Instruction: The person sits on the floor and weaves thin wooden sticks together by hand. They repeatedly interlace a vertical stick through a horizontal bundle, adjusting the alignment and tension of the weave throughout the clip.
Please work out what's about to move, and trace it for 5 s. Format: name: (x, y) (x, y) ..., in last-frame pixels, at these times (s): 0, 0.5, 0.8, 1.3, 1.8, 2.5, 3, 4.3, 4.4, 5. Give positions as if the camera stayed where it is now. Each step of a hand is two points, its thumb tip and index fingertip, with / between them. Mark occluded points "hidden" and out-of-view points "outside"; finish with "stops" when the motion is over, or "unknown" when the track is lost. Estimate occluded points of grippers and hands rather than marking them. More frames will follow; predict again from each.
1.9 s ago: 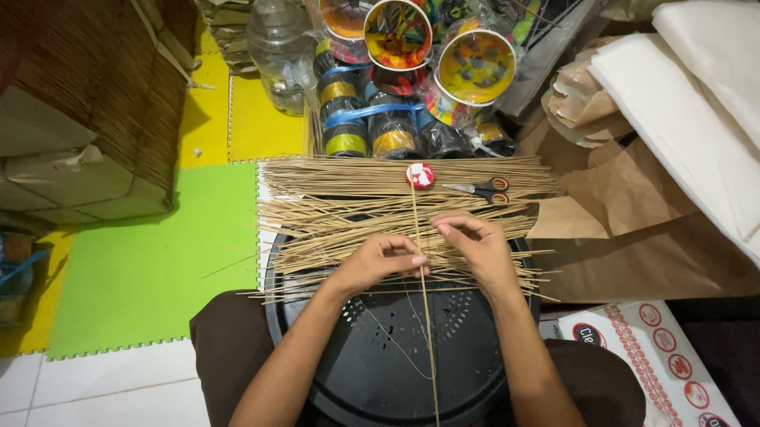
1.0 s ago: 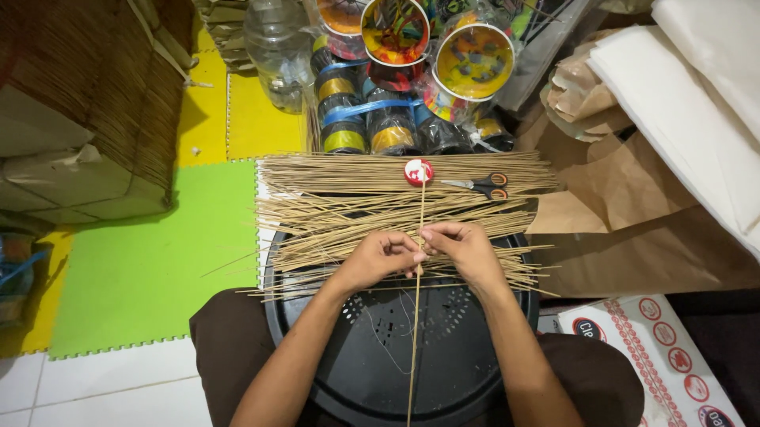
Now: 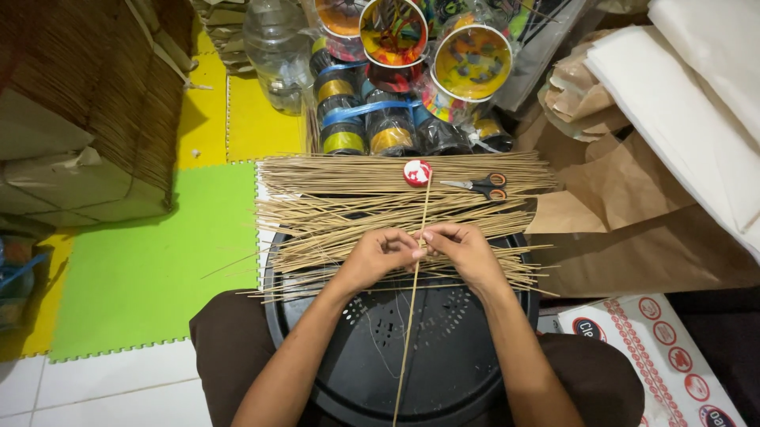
long thin wooden stick: (413, 297) (411, 296) (408, 296) (407, 296) (388, 295) (393, 297) (391, 297) (363, 269) (362, 256) (407, 206)
left hand: (422, 256)/(422, 247) (417, 240)/(416, 233) (415, 238)/(417, 232) (415, 237)/(417, 229) (412, 237)/(414, 231) (418, 263)/(419, 252) (416, 267)/(420, 263) (421, 258)/(425, 259) (419, 256)/(421, 258) (412, 232)/(413, 225)
right hand: (421, 234)/(414, 229) (417, 238)/(413, 233) (416, 236)/(414, 227) (417, 236)/(421, 220) (413, 245)/(406, 230) (426, 239)/(422, 232) (426, 244)/(420, 236) (442, 248)/(438, 246) (441, 250)/(438, 248) (432, 235)/(428, 230)

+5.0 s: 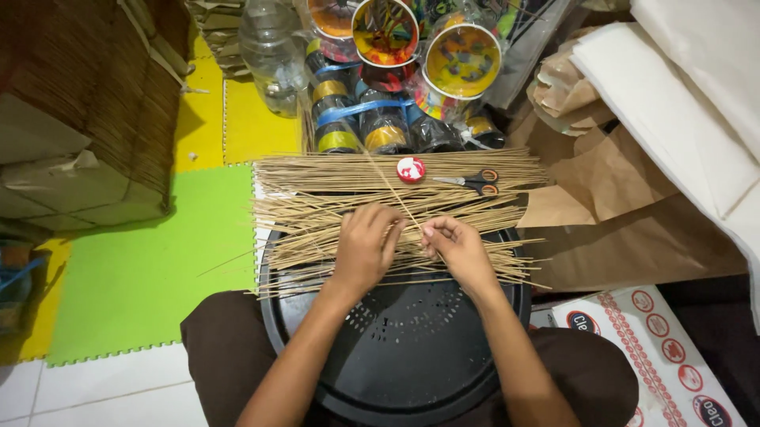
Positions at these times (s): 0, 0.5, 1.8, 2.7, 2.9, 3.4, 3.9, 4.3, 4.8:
long thin wooden stick: (400, 202) (387, 197) (417, 217) (414, 177) (411, 173) (413, 179) (418, 176) (408, 190) (398, 217)
left hand: (405, 227)/(405, 220) (347, 177)/(334, 150) (403, 231)/(411, 211) (440, 266)/(446, 256) (438, 269)/(439, 260) (429, 257)/(439, 252) (421, 245)/(425, 229) (411, 237)/(411, 231) (406, 258)/(409, 251)
right hand: (425, 230)/(421, 225) (456, 241)/(451, 238) (483, 221)/(481, 211) (435, 235)/(434, 230) (432, 234)/(430, 229) (437, 236)/(436, 230) (437, 236)/(435, 229) (425, 246)/(424, 236) (411, 268)/(410, 259)

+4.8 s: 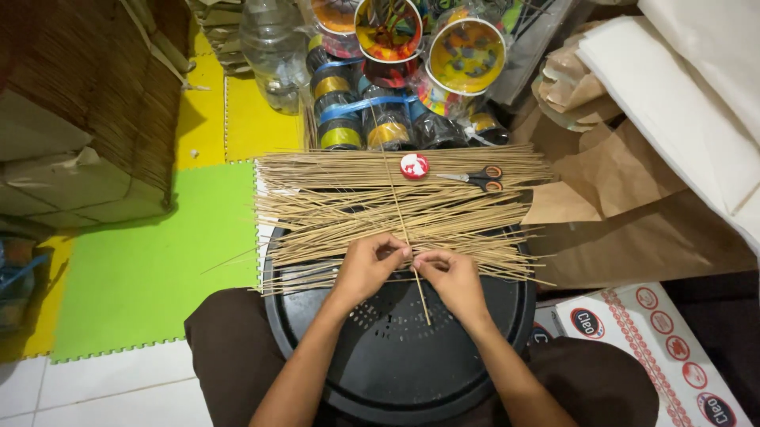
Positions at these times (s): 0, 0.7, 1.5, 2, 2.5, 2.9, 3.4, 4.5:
left hand: (408, 254)/(411, 248) (404, 259)/(408, 252) (404, 262)/(405, 256) (404, 261)/(407, 256) (403, 263)/(405, 259) (398, 259)/(399, 256) (391, 258)/(393, 258) (389, 249)/(391, 246)

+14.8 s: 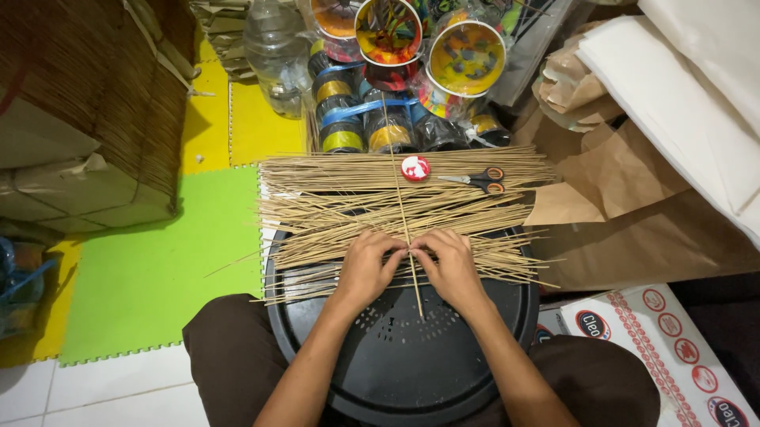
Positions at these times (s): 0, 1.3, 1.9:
left hand: (403, 253)/(407, 249) (404, 259)/(399, 259) (399, 266)/(397, 263)

